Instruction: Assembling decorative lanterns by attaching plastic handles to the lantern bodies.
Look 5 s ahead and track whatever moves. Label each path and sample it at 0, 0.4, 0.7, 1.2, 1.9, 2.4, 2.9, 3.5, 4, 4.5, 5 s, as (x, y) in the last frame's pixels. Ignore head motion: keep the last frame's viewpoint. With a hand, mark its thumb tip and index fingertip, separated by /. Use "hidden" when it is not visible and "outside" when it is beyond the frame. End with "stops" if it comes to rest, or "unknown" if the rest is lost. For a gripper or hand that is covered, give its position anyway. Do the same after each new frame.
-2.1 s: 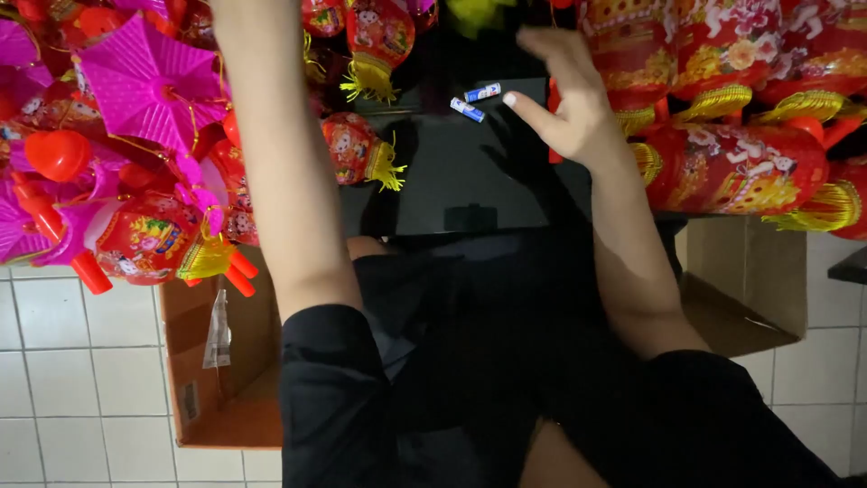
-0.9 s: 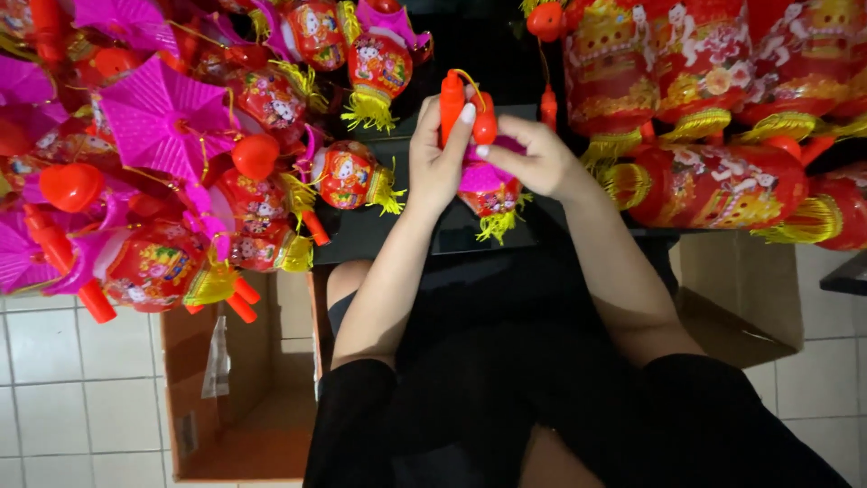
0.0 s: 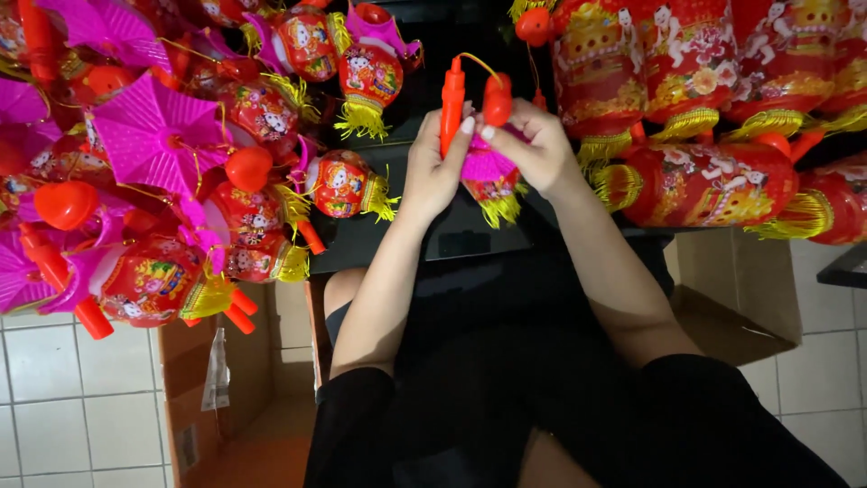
small red lantern with pink roof and yellow tassel: (490, 169) (494, 164) (490, 159) (490, 148) (504, 146) (414, 111) (426, 121) (512, 193) (532, 160) (496, 135) (492, 139)
red plastic tube handle: (452, 110) (448, 124) (444, 124) (417, 126) (415, 121) (455, 161) (501, 136) (618, 82) (649, 67) (581, 81) (548, 123)
left hand: (471, 123)/(470, 110) (486, 134)/(484, 122) (494, 148)/(472, 123) (464, 129)/(434, 139) (443, 126)/(439, 140) (460, 158)/(469, 136) (451, 152)/(451, 131) (488, 235)/(505, 111) (530, 216)/(549, 197) (522, 193)/(493, 182) (519, 197)/(519, 166)
right hand: (482, 132)/(477, 121) (506, 107)/(500, 122) (505, 113)/(498, 99) (485, 147)/(492, 94) (541, 80)/(529, 74) (511, 143)/(516, 99) (493, 160)/(500, 123) (605, 115)/(611, 84) (639, 87)/(646, 48) (583, 78)/(581, 63) (523, 116)/(515, 84)

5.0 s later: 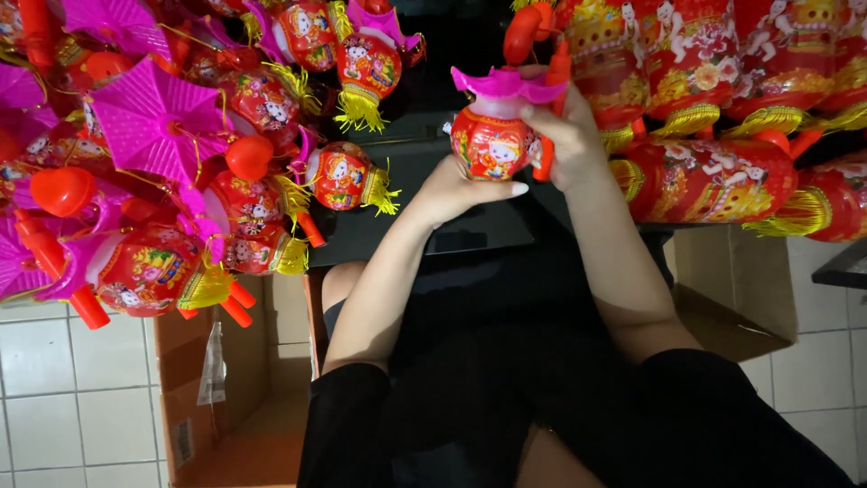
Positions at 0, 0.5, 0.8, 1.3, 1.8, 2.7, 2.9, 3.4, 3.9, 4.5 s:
small red lantern with pink roof and yellow tassel: (494, 131) (496, 138) (495, 140) (502, 128) (505, 127) (471, 160) (467, 157) (453, 151) (477, 142) (471, 115)
red plastic tube handle: (551, 115) (551, 115) (549, 115) (562, 105) (564, 104) (531, 123) (528, 123) (529, 126) (536, 124) (561, 112)
left hand: (521, 190)/(521, 159) (516, 209)/(512, 192) (478, 173)/(448, 82) (519, 188)/(512, 125) (515, 187)/(519, 169) (473, 151)/(454, 105) (470, 146)/(431, 96) (459, 131)/(422, 85) (465, 132)/(442, 80) (491, 162)/(451, 93)
right hand: (527, 108)/(518, 76) (529, 101)/(518, 87) (527, 103)/(515, 91) (537, 96)/(537, 78) (540, 92)/(540, 75) (505, 123)/(495, 107) (505, 115)/(495, 102) (494, 125)/(499, 90) (505, 116)/(503, 100) (529, 106)/(539, 76)

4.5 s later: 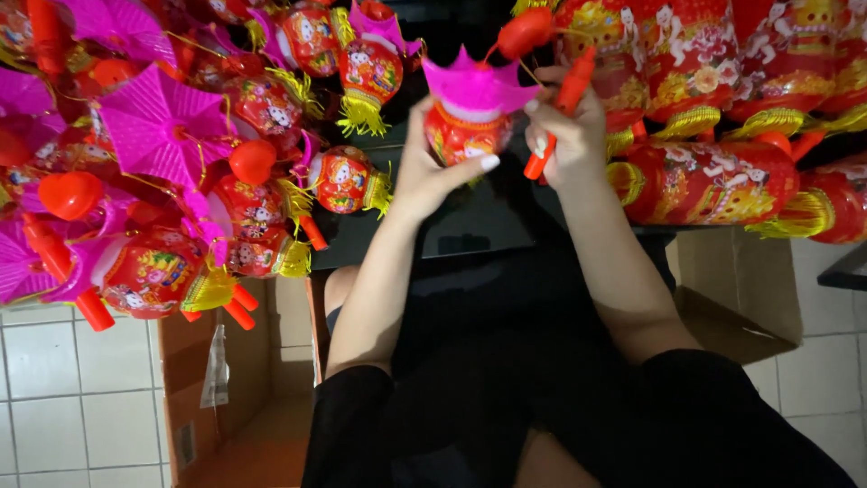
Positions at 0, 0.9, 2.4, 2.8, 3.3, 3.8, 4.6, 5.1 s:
small red lantern with pink roof and yellow tassel: (470, 119) (461, 115) (469, 120) (460, 121) (456, 117) (449, 116) (459, 119) (450, 120)
red plastic tube handle: (559, 115) (547, 129) (558, 138) (550, 136) (548, 133) (544, 133) (550, 136) (538, 139)
left hand: (490, 165)/(451, 97) (483, 156)/(425, 92) (461, 169)/(456, 107) (445, 156)/(453, 111) (426, 140)/(448, 108) (415, 135)/(444, 110) (425, 143)/(456, 112) (407, 139)/(447, 111)
right hand: (528, 110)/(538, 80) (505, 128)/(513, 101) (524, 126)/(527, 104) (513, 130)/(519, 126) (523, 121)/(526, 123) (517, 127)/(515, 110) (522, 120)/(525, 126) (500, 134)/(504, 124)

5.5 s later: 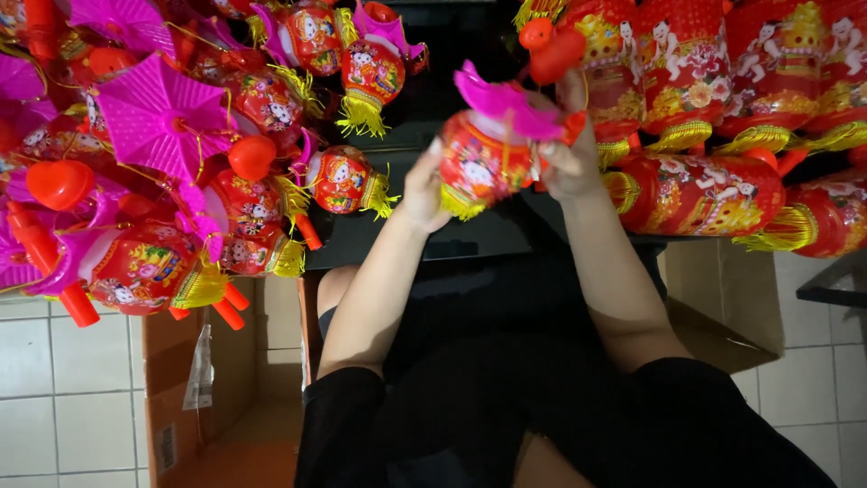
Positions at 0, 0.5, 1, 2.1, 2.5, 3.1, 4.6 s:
small red lantern with pink roof and yellow tassel: (490, 146) (511, 147) (505, 145) (465, 131) (480, 158) (449, 137) (398, 155)
red plastic tube handle: (569, 133) (582, 119) (575, 122) (550, 129) (547, 119) (526, 134) (502, 146)
left hand: (441, 145)/(486, 139) (511, 208)/(507, 195) (505, 204)/(509, 203) (484, 183)/(461, 116) (485, 170)/(461, 142) (481, 165)/(446, 133) (486, 138)/(496, 120)
right hand: (540, 146)/(553, 63) (539, 124)/(550, 63) (544, 120)/(552, 63) (534, 132)/(527, 92) (533, 154)/(540, 139) (520, 133)/(509, 110) (501, 149)/(490, 160)

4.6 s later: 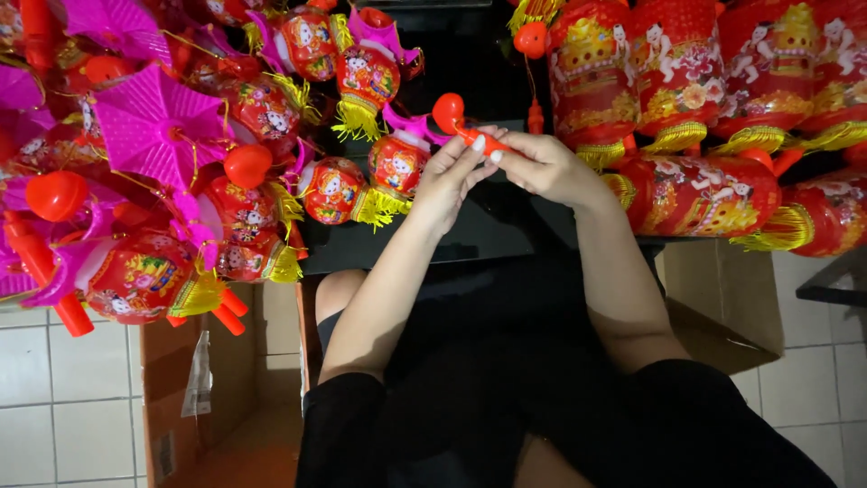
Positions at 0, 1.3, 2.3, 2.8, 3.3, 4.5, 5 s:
red plastic tube handle: (499, 149) (497, 134) (496, 136) (499, 136) (502, 144) (496, 155) (480, 152)
left hand: (482, 141)/(492, 124) (449, 128)/(458, 115) (450, 127)/(457, 117) (457, 129)/(461, 116) (465, 134)/(466, 120) (467, 132)/(463, 129) (481, 142)/(458, 144)
right hand: (497, 152)/(487, 163) (513, 132)/(531, 161) (516, 136)/(519, 153) (510, 148)/(510, 136) (512, 162)/(516, 144) (499, 172)/(507, 160) (475, 164)/(478, 160)

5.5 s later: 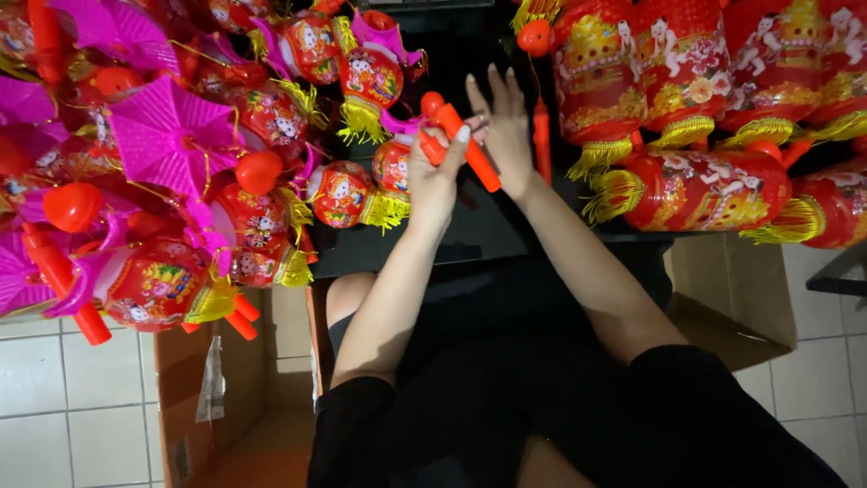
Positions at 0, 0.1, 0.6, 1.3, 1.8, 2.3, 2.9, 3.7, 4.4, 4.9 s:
red plastic tube handle: (470, 149) (471, 151) (477, 154) (477, 151) (480, 157) (487, 165) (492, 158) (486, 162) (496, 159) (495, 160)
blue and white battery: hidden hidden hidden hidden (551, 114) (550, 123) (551, 126) (520, 125) (528, 121) (513, 132)
left hand: (463, 133)/(447, 147) (468, 135)/(449, 149) (473, 136)/(458, 145) (480, 134)/(463, 144) (481, 137)/(464, 147) (504, 157)/(475, 162) (505, 163)/(477, 166) (504, 158)/(475, 164) (510, 166)/(482, 170) (509, 167)/(483, 170)
right hand: (462, 122)/(468, 78) (445, 128)/(455, 79) (459, 162)/(458, 134) (497, 128)/(498, 115) (517, 103)/(520, 87) (523, 105)/(530, 96) (513, 120)/(516, 112) (518, 113)/(524, 93) (533, 109)/(546, 93) (513, 125)/(519, 121)

